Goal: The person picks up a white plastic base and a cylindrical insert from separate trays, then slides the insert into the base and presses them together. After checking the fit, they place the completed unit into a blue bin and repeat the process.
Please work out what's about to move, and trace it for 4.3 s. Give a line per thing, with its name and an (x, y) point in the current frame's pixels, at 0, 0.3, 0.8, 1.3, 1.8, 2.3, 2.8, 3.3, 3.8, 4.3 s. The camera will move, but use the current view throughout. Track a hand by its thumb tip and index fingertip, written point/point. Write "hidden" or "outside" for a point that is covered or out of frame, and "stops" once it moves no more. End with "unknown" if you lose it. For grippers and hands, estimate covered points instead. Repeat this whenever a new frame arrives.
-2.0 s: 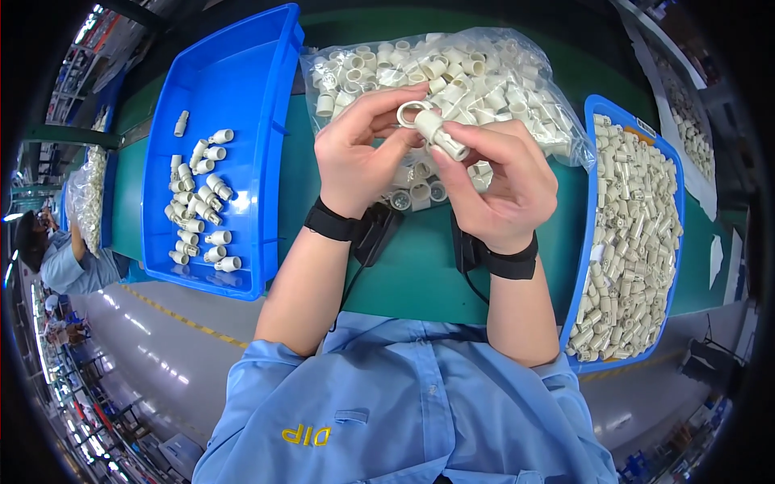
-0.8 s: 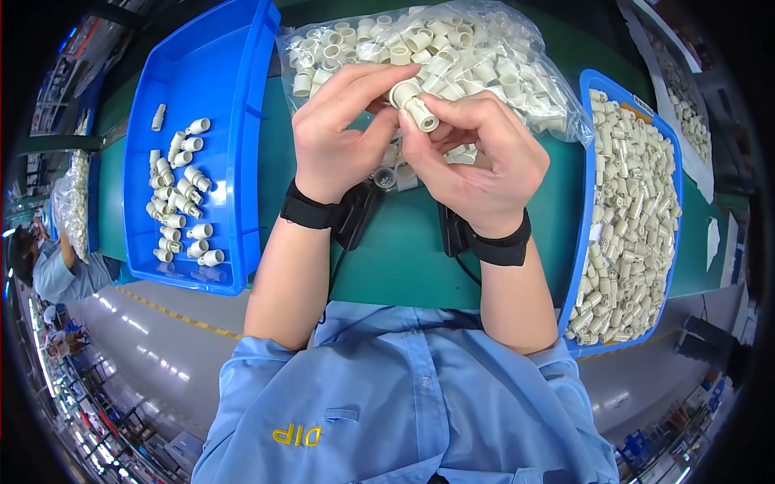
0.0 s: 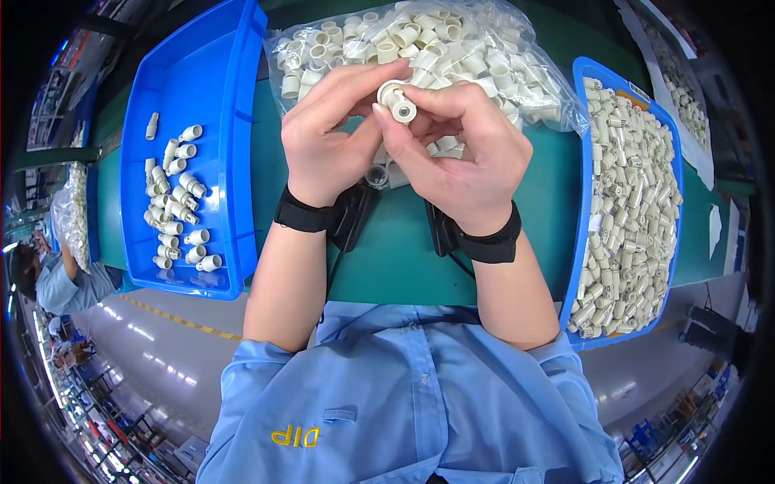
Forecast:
white plastic ring base: (391, 93) (391, 102) (387, 98) (390, 92) (402, 95) (265, 99) (209, 123) stops
white cylindrical insert: (401, 108) (396, 119) (385, 102) (392, 96) (407, 103) (282, 108) (204, 140) stops
white plastic ring base: hidden hidden hidden hidden hidden hidden hidden hidden (367, 92) (390, 112)
left hand: (385, 103)/(404, 62) (382, 111)/(404, 66) (394, 105)/(399, 63) (386, 105)/(400, 62) (389, 104)/(411, 67) (307, 118)/(271, 66) (206, 173)/(186, 138) (363, 98)/(372, 80) (380, 95)/(381, 79) (399, 129)/(399, 97)
right hand: (385, 116)/(411, 96) (385, 125)/(412, 108) (443, 98)/(427, 102) (427, 88)/(406, 98) (403, 107)/(390, 96) (492, 88)/(431, 83) (626, 232)/(632, 221) (603, 226)/(608, 205) (607, 231)/(605, 202) (606, 233)/(612, 211)

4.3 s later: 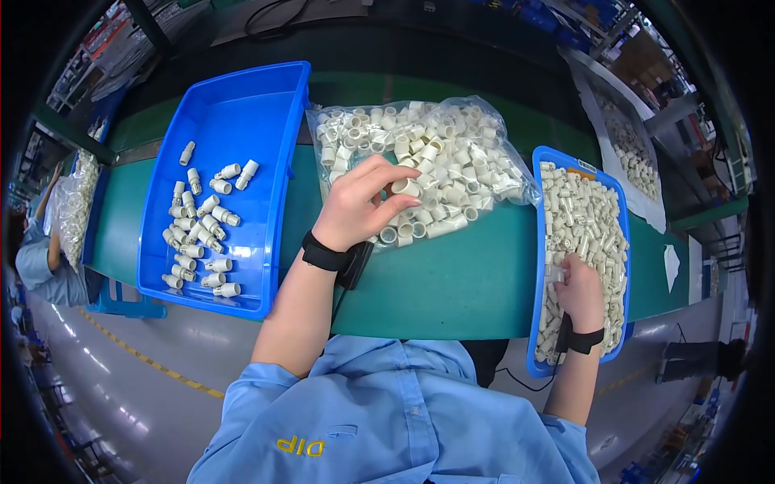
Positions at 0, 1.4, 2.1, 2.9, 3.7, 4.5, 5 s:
white plastic ring base: (406, 188) (393, 173) (383, 167) (389, 175) stops
white cylindrical insert: hidden (407, 186) (401, 186) (402, 187) (390, 180) (370, 179) (389, 189)
left hand: (409, 201)/(414, 178) (392, 183)/(402, 158) (381, 179)/(401, 155) (389, 178)/(407, 158) (392, 180)/(401, 154) (399, 183)/(395, 156) (394, 177)/(398, 152)
right hand: (561, 281)/(564, 263) (400, 194)/(411, 176) (397, 194)/(406, 180) (394, 193)/(408, 183) (418, 191)/(431, 169) (425, 181)/(423, 186) (412, 184)/(417, 184)

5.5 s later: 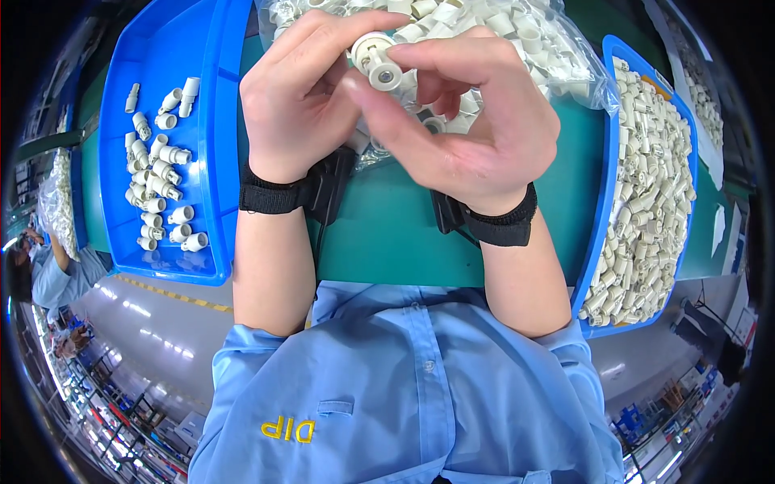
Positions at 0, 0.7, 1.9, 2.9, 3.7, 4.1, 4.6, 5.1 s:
white cylindrical insert: (384, 73) (395, 76) (373, 55) hidden hidden hidden hidden hidden
white plastic ring base: hidden hidden hidden (331, 50) (389, 39) (521, 108) (434, 73) (427, 76)
left hand: (375, 62)/(390, 19) (373, 69)/(416, 33) (387, 63)/(377, 31) (232, 178)/(190, 150) (403, 58)/(375, 19) (499, 119)/(517, 88) (431, 85)/(427, 54) (427, 86)/(422, 56)
right hand: (368, 87)/(390, 54) (375, 85)/(403, 67) (432, 92)/(435, 33) (455, 68)/(452, 36) (646, 213)/(650, 205) (616, 204)/(621, 189) (621, 197)/(624, 179) (707, 319)/(699, 303)

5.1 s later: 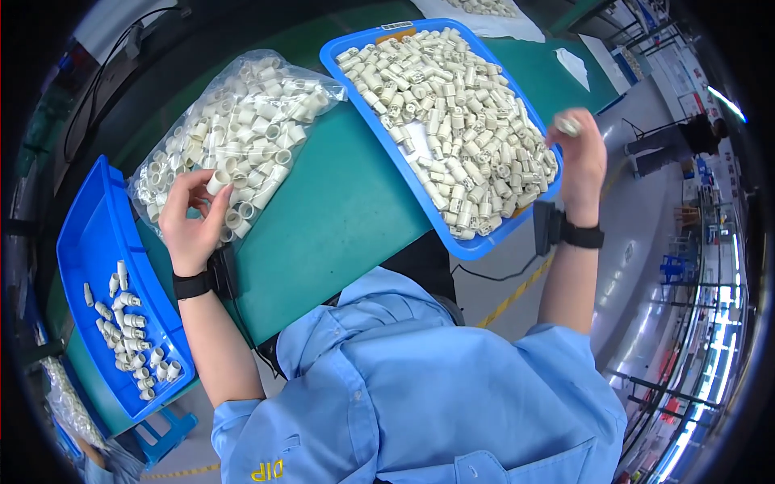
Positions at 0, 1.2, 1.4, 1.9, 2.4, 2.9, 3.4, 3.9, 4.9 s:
white plastic ring base: (218, 183) (224, 184) (227, 184) (218, 180) (200, 173) (200, 174) (197, 176) (201, 181) (204, 177)
white cylindrical insert: (567, 126) (523, 155) (523, 149) (494, 152) (221, 135) (220, 159) (210, 175) (211, 190) (208, 179)
blue tray of inserts: (448, 127) (430, 92) (428, 91) (428, 84) stops
left hand: (227, 186)/(212, 173) (231, 190)/(218, 179) (233, 190)/(220, 179) (227, 189)/(221, 166) (214, 180)/(199, 168) (212, 180)/(199, 159) (209, 186)/(197, 160) (218, 184)/(188, 175) (211, 182)/(192, 170)
right hand: (579, 121)/(559, 121) (539, 157)/(521, 144) (538, 148)/(519, 136) (502, 144)/(503, 148) (213, 143)/(213, 138) (222, 169)/(212, 147) (216, 190)/(206, 165) (209, 208)/(204, 181) (200, 193)/(209, 174)

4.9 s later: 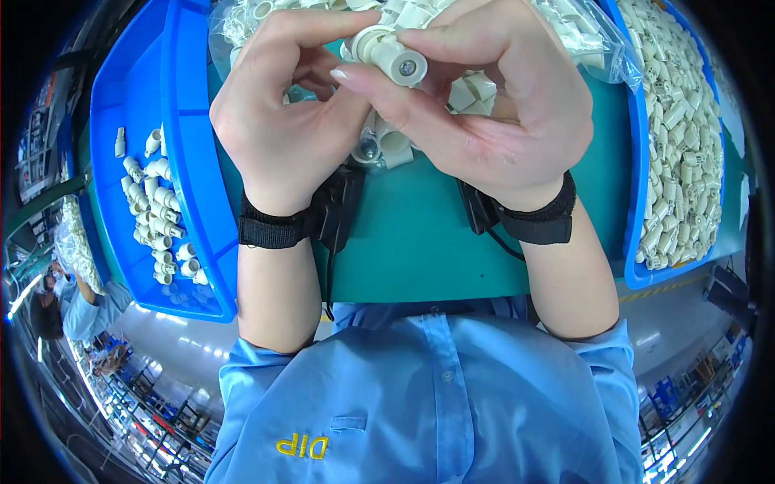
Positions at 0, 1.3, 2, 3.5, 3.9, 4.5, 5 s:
white plastic ring base: (372, 45) (357, 26) (355, 161) hidden hidden hidden hidden
white cylindrical insert: (400, 62) outside (334, 117) hidden hidden hidden hidden
left hand: (376, 57)/(348, 20) (396, 50)/(345, 3) (373, 193)/(372, 162) (538, 180)/(590, 128) (643, 136)/(641, 128) (647, 135)/(646, 121) (687, 117)/(675, 86)
right hand: (361, 80)/(412, 56) (525, 7)/outside (354, 207)/(281, 101) (372, 98)/(373, 77) (411, 53)/(417, 57) (441, 36)/(440, 46) (474, 16)/(453, 23)

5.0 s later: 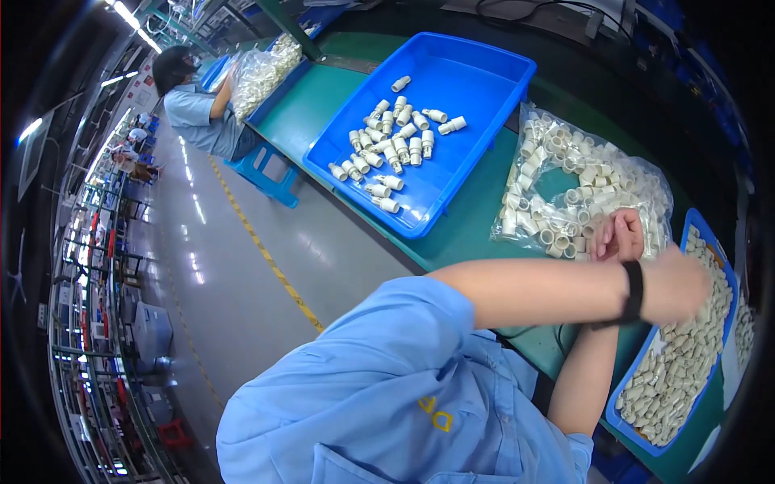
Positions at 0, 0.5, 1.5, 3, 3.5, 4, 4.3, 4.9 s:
white cylindrical insert: hidden (632, 203) (645, 219) (620, 219) (605, 210) (604, 209) (604, 212) (610, 211)
left hand: (684, 311)/(686, 294) (619, 211)/(617, 191) (607, 180)/(619, 179) (598, 210)/(606, 185) (591, 199)/(609, 176) (587, 200)/(609, 185) stops
right hand: (619, 219)/(611, 216) (642, 212)/(630, 192) (653, 223)/(648, 209) (611, 221)/(628, 210) (593, 217)/(613, 207) (592, 215)/(610, 205) (595, 214)/(610, 206) (598, 210)/(612, 206)

